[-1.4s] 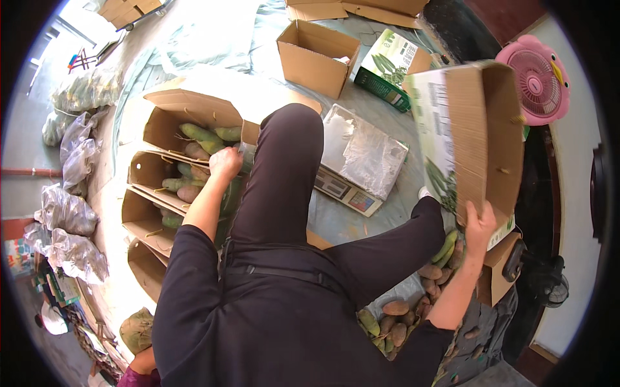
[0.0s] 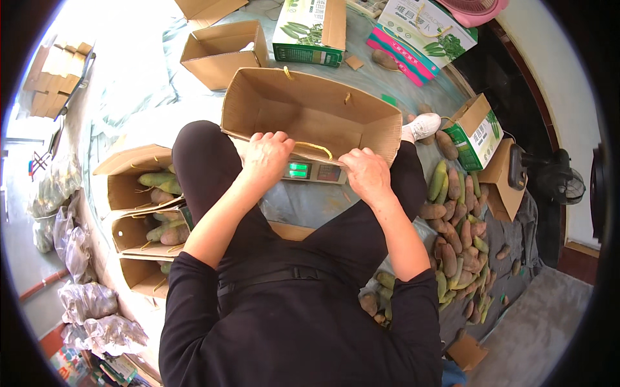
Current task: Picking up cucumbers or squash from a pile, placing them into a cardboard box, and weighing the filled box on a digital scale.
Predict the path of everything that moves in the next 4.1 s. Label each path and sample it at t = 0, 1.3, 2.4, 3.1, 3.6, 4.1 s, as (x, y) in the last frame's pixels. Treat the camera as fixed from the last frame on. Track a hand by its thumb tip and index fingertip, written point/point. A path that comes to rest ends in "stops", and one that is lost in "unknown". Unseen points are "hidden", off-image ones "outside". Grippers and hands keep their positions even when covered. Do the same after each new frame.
right hand: (349, 165)/(345, 165) (333, 178)/(331, 163) (332, 173)/(332, 152) (383, 222)/(383, 218) (343, 246)/(344, 244) (373, 269)/(375, 268)

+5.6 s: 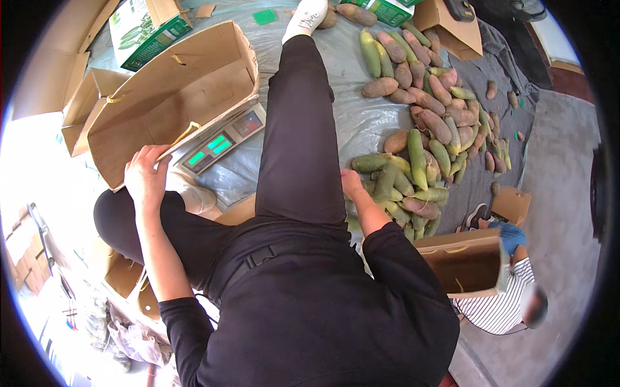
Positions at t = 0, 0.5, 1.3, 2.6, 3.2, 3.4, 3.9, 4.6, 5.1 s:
tapered green cucumber-like vegetable: hidden hidden hidden (386, 39) (149, 95) (166, 129) (187, 100) stops
right hand: (336, 175)/(334, 176) (334, 174)/(333, 171) (319, 164)/(322, 160) (369, 48)/(394, 16) (157, 110)/(142, 82) (172, 118)/(164, 110) (316, 12)/(317, 6) (320, 70)/(323, 62) (322, 82)/(328, 73)

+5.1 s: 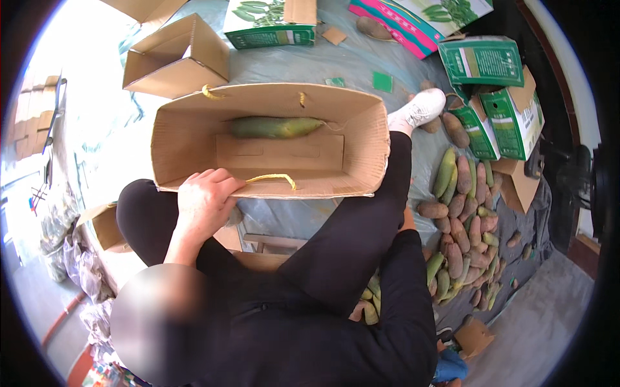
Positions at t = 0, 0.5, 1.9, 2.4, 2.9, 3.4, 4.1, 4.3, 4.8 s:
cardboard box with yellow rope handles: (271, 140) (264, 140) (269, 139) (273, 136) (270, 135) (267, 135) (259, 134) (257, 134) (263, 137)
long brown sweet potato-like vegetable: hidden (430, 172) (284, 149) stops
plump brown sweet potato-like vegetable: hidden hidden hidden hidden hidden hidden (454, 150) (320, 114) hidden
right hand: (391, 172)/(400, 166) (414, 177)/(432, 172) (421, 139)/(427, 118) (345, 233)/(349, 227) (349, 225)/(359, 225) (354, 217)/(364, 215) (432, 186)/(468, 151) (331, 164)/(355, 103) (286, 157)/(291, 125)

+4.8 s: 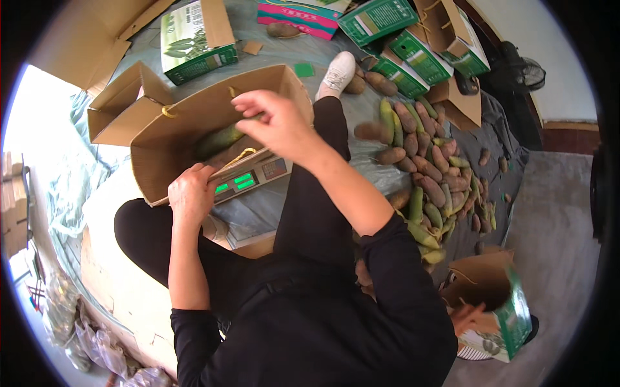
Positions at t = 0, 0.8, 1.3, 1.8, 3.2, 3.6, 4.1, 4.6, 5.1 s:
plump green cucumber-like vegetable: hidden hidden hidden hidden (399, 91) (205, 109) (206, 145) stops
right hand: (241, 126)/(238, 103) (339, 211)/(343, 208) (321, 182)/(329, 169) (317, 174)/(323, 161) (384, 108)/(403, 86) (222, 126)/(210, 89) (333, 130)/(336, 120) (357, 208)/(358, 203) (396, 216)/(398, 208)

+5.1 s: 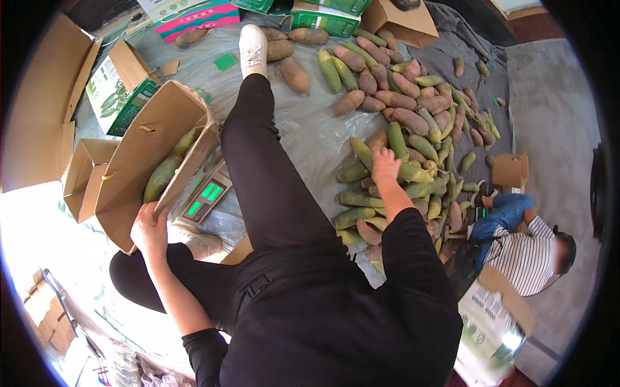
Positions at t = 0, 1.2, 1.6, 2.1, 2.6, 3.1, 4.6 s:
yellow-green cucumber-like vegetable: (407, 170) (291, 44) (187, 120) (191, 145) stops
long green cucumber-like vegetable: (363, 152) (363, 152) (363, 152) (363, 152) (363, 152) (369, 155) (167, 126)
right hand: (379, 162)/(378, 153) (303, 48)/(328, 14) (185, 108)/(192, 76) (312, 151)/(313, 145) (330, 192)/(331, 186) (374, 175)/(388, 163) (183, 106)/(181, 93)

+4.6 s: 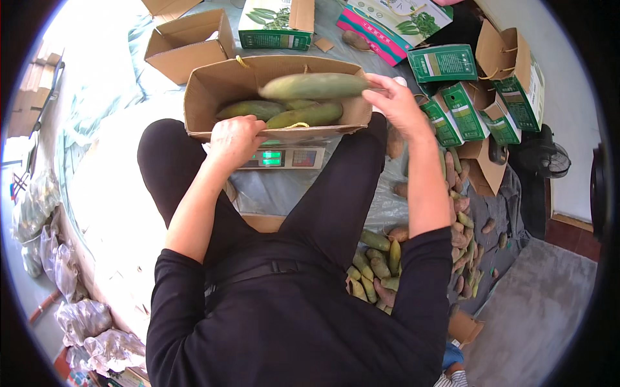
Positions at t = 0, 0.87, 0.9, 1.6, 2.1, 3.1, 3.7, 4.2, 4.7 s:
long green cucumber-like vegetable: (315, 86) (303, 95) stops
thick green cucumber-like vegetable: hidden hidden hidden (375, 258) (401, 237) (255, 102) (252, 96) stops
left hand: (261, 138)/(260, 131) (255, 135)/(252, 126) (255, 135)/(252, 126) (259, 139)/(256, 130) (261, 139)/(260, 131) (264, 140)/(261, 134) (263, 140)/(260, 131) (236, 119)/(238, 100) (187, 117)/(185, 103)
right hand: (365, 97)/(361, 85) (320, 248)/(319, 247) (320, 250)/(320, 248) (373, 267)/(373, 261) (402, 243)/(412, 233) (293, 87)/(296, 58) (371, 199)/(372, 194) (344, 231)/(340, 228) (389, 206)/(390, 201)

